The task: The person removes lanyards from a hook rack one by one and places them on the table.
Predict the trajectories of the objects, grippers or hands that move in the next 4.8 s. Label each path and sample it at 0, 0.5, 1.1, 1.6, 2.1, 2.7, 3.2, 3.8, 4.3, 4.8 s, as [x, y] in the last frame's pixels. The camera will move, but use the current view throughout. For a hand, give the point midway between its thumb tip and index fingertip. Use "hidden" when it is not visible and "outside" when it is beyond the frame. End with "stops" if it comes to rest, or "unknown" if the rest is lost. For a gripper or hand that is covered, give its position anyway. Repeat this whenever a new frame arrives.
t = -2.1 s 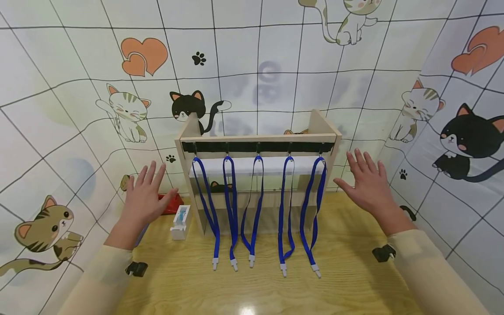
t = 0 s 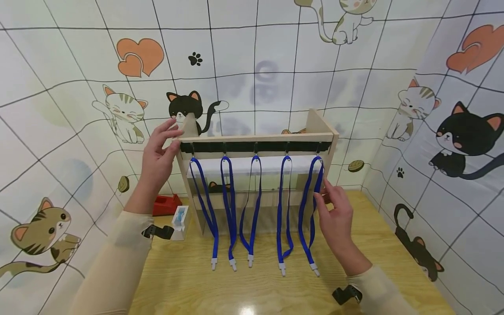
blue lanyard with white clip: [309, 214] [306, 213] [303, 213] [305, 211] [305, 214] [321, 200] [343, 198] [348, 181] [347, 174] [350, 169]
right hand: [323, 186] [312, 185] [307, 185] [313, 184] [323, 182] [338, 169] [364, 158] [369, 146] [363, 137] [368, 136]

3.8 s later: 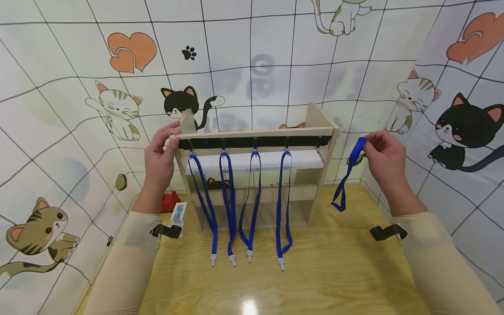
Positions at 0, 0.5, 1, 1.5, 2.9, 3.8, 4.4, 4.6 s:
blue lanyard with white clip: [346, 176] [346, 169] [349, 163] [347, 171] [336, 197] [333, 201] stops
right hand: [367, 141] [362, 131] [367, 130] [364, 138] [353, 176] [347, 194] [344, 197] [343, 197]

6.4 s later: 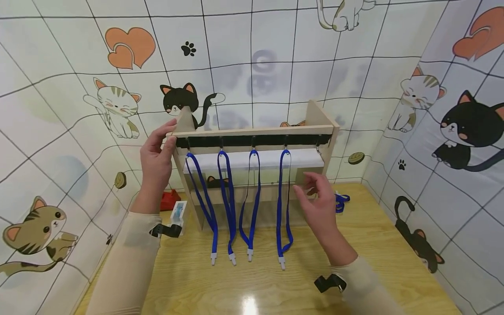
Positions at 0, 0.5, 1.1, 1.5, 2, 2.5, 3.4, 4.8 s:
blue lanyard with white clip: [283, 207] [283, 207] [281, 207] [282, 207] [285, 206] [306, 186] [358, 179] [372, 192]
right hand: [302, 182] [286, 180] [281, 184] [282, 184] [290, 183] [311, 174] [372, 161] [390, 158]

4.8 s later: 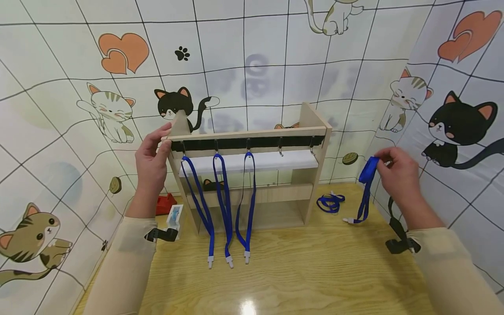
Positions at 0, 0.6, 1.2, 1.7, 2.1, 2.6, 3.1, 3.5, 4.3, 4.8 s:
blue lanyard with white clip: [365, 191] [363, 200] [359, 210] [359, 217] [359, 221] [360, 225] [358, 225] [353, 227] stops
right hand: [382, 158] [368, 173] [361, 189] [364, 198] [366, 205] [365, 212] [364, 212] [361, 204] [301, 184] [258, 175]

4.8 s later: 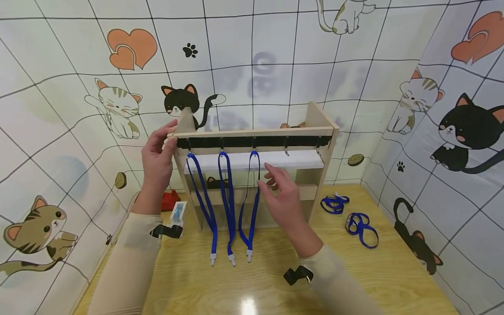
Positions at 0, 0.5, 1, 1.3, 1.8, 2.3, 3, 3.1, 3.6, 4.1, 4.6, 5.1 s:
blue lanyard with white clip: [250, 207] [248, 207] [247, 206] [248, 206] [258, 211] [279, 211] [316, 201] [321, 200] [340, 187] [339, 193] [344, 213] [349, 221]
right hand: [264, 174] [251, 174] [249, 174] [251, 176] [265, 169] [290, 167] [334, 159] [341, 158] [359, 152] [358, 159] [359, 173] [361, 179]

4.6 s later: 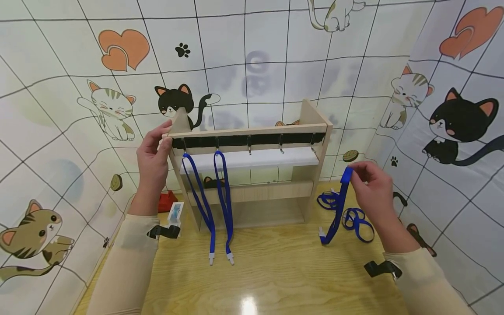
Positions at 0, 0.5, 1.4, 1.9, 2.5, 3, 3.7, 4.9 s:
blue lanyard with white clip: [339, 209] [344, 217] [328, 220] [324, 226] [321, 228] [322, 231] [321, 232] [325, 229]
right hand: [353, 169] [356, 175] [328, 195] [322, 212] [326, 226] [331, 232] [333, 232] [251, 182]

